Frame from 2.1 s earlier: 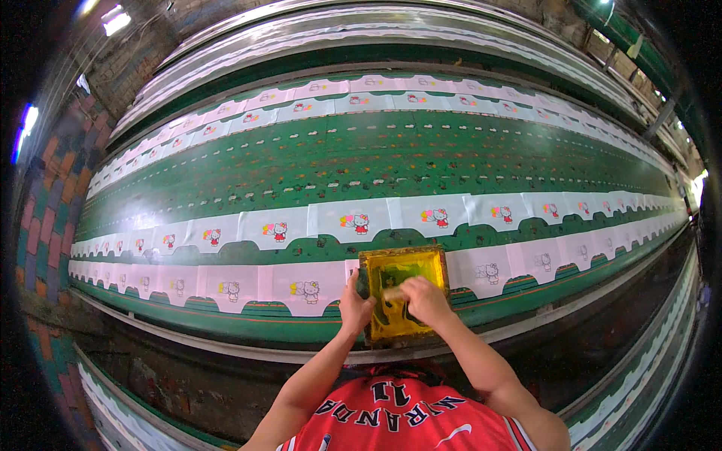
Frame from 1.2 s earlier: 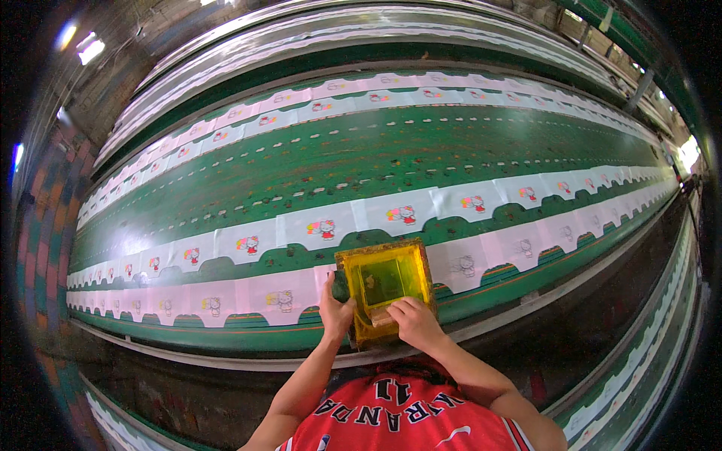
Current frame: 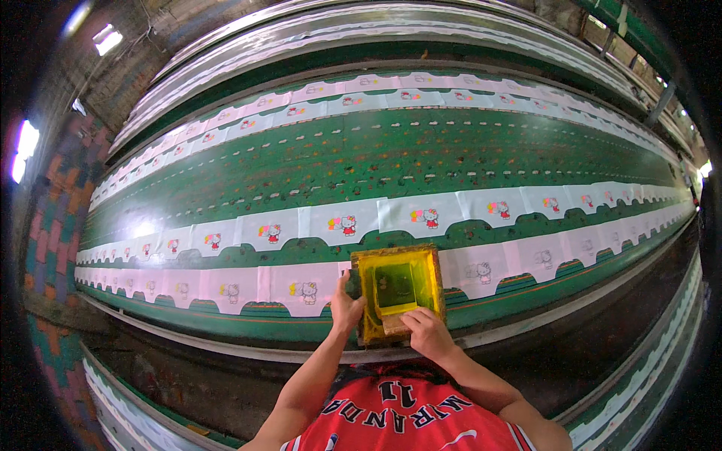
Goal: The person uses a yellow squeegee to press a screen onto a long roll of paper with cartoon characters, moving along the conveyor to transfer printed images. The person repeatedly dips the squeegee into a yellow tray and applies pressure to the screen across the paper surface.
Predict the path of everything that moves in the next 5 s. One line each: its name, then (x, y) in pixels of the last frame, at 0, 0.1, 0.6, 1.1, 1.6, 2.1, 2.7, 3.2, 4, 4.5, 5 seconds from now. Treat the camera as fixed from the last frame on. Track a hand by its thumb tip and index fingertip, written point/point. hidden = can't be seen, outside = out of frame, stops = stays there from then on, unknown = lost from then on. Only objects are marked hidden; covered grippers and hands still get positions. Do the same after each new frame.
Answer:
yellow-inked screen printing frame: (397, 293) (397, 293) (398, 294) (397, 293) (468, 280) (466, 282) (470, 282) (469, 283) (526, 270) stops
small wooden squeegee: (400, 324) (401, 326) (391, 272) (396, 314) (474, 298) (478, 301) (468, 260) (479, 304) (539, 284) (546, 293) (531, 249)
left hand: (361, 297)/(344, 269) (362, 298)/(345, 270) (365, 298)/(348, 271) (364, 296)/(347, 271) (439, 286)/(420, 260) (436, 288)/(417, 263) (439, 288)/(421, 263) (439, 289)/(422, 264) (503, 275)/(488, 252) stops
right hand: (413, 326)/(404, 317) (413, 331)/(405, 322) (402, 278)/(394, 271) (408, 318)/(400, 311) (484, 301)/(478, 295) (487, 305)/(480, 297) (476, 264)/(471, 258) (488, 308)/(482, 300) (547, 285)/(542, 279) (553, 296)/(549, 287) (537, 252)/(533, 248)

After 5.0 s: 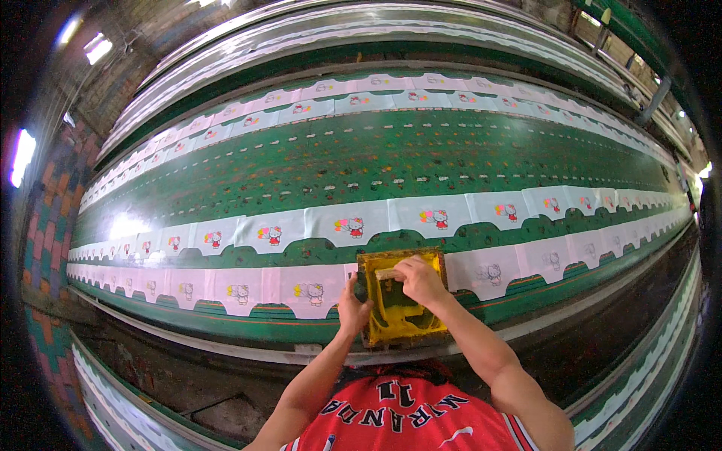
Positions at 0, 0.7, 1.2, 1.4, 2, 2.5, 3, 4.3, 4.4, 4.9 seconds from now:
yellow-inked screen printing frame: (404, 297) (403, 292) (474, 282) (479, 283) (480, 283) (482, 284) (482, 283) (456, 289) (452, 291) (457, 284)
small wooden squeegee: (394, 273) (403, 318) (478, 303) (486, 303) (488, 304) (490, 309) (481, 257) (460, 322) (455, 325) (462, 319)
left hand: (369, 299)/(352, 273) (370, 299)/(353, 273) (443, 288)/(427, 262) (451, 289)/(433, 265) (450, 288)/(433, 262) (451, 289)/(435, 263) (452, 288)/(435, 263) (421, 294)/(402, 267) (417, 295)/(400, 267) (422, 286)/(406, 257)
right hand: (404, 277)/(398, 271) (414, 325)/(407, 313) (489, 306)/(481, 297) (497, 305)/(490, 297) (496, 307)/(491, 299) (498, 310)/(492, 302) (488, 261)/(485, 257) (472, 328)/(464, 318) (467, 331)/(459, 320) (472, 325)/(465, 315)

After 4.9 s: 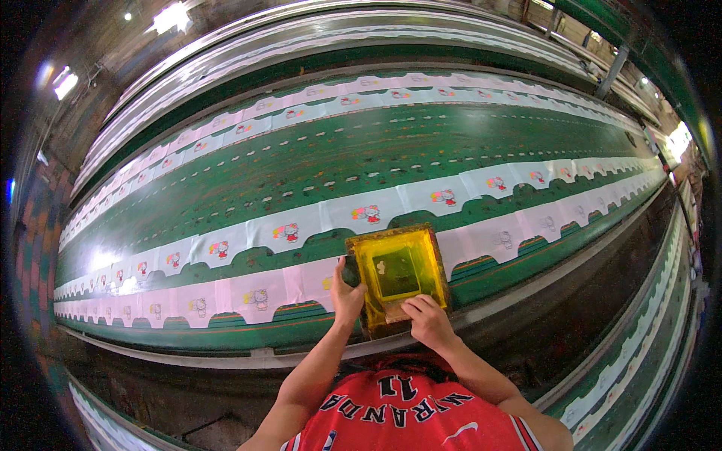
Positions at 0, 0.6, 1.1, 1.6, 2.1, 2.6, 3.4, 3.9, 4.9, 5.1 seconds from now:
yellow-inked screen printing frame: (397, 276) (489, 250) (491, 251) (491, 252) (491, 253) (492, 254) (535, 234) (534, 236) (536, 237) (539, 233)
small wooden squeegee: (403, 310) (501, 273) (506, 271) (506, 271) (508, 271) (496, 250) (550, 244) (551, 245) (550, 251) (554, 244)
left hand: (361, 283)/(341, 256) (462, 257)/(443, 235) (465, 256)/(447, 235) (466, 259)/(448, 238) (466, 261)/(448, 241) (469, 261)/(449, 241) (517, 242)/(502, 222) (516, 244)/(502, 224) (519, 244)/(505, 224) (524, 240)/(509, 222)
right hand: (415, 315)/(405, 305) (510, 276)/(504, 268) (514, 272)/(507, 265) (514, 273)/(507, 266) (516, 272)/(509, 266) (504, 251)/(497, 246) (556, 248)/(551, 241) (557, 250)/(553, 245) (555, 252)/(551, 247) (561, 248)/(557, 241)

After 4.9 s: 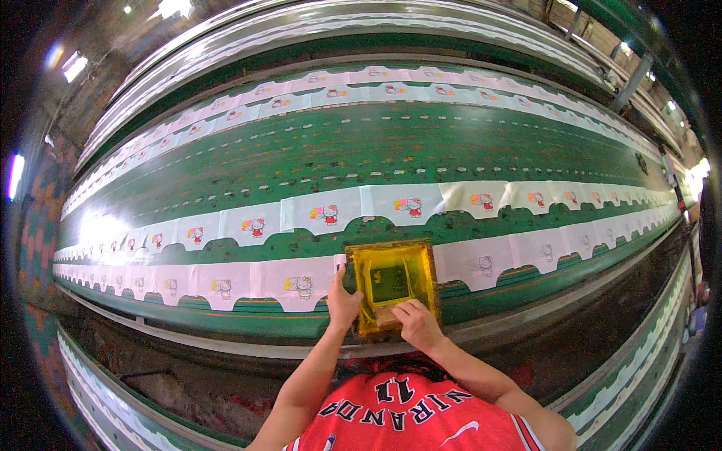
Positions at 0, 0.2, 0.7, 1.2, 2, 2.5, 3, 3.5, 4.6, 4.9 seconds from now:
yellow-inked screen printing frame: (391, 288) (397, 284) (469, 274) (469, 276) (472, 276) (487, 268) (530, 262) stops
small wooden squeegee: (393, 315) (399, 308) (478, 292) (483, 292) (473, 251) (501, 285) (543, 276) (545, 277) (549, 292) (549, 292)
left hand: (358, 291)/(341, 264) (363, 289)/(346, 262) (438, 279)/(423, 253) (441, 281)/(424, 255) (443, 281)/(426, 254) (460, 275)/(445, 249) (510, 267)/(496, 246) stops
right hand: (403, 318)/(395, 310) (412, 316)/(405, 306) (488, 297)/(482, 288) (491, 300)/(486, 292) (482, 258)/(475, 251) (509, 292)/(504, 283) (549, 281)/(545, 274) (550, 284)/(546, 275) (528, 270)/(526, 249) (538, 246)/(538, 228)

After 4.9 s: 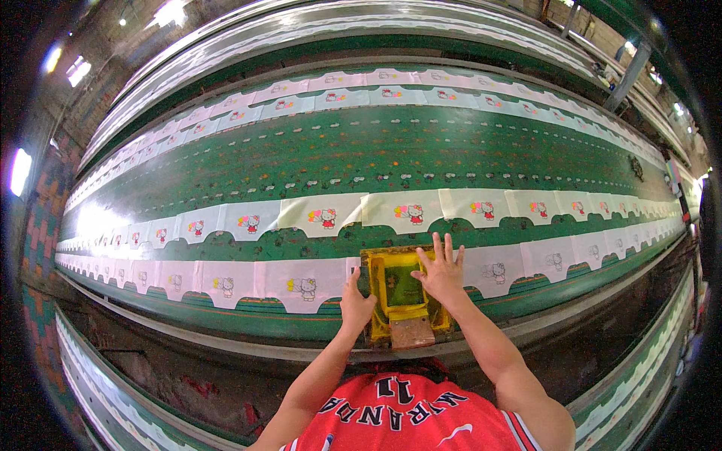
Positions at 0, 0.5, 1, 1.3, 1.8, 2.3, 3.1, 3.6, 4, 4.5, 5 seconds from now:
yellow-inked screen printing frame: (406, 295) (404, 292) (405, 290) (406, 292) (407, 292) (407, 291) (411, 287) (481, 280) stops
small wooden squeegee: (412, 333) (408, 333) (404, 277) (391, 268) (411, 282) (405, 308) (412, 311) (489, 299) (491, 301) (490, 295) (487, 276)
left hand: (370, 295)/(353, 266) (370, 296)/(354, 267) (372, 293)/(355, 266) (370, 290)/(355, 267) (366, 284)/(355, 266) (370, 284)/(355, 265) (378, 293)/(359, 266) (451, 285)/(434, 260) stops
right hand: (412, 273)/(421, 250) (417, 342)/(412, 330) (416, 286)/(410, 276) (400, 275)/(394, 267) (425, 288)/(421, 284) (417, 308)/(413, 304) (426, 319)/(419, 309) (499, 304)/(493, 295) (499, 307)/(495, 297) (498, 305)/(494, 296) (496, 283)/(491, 275)

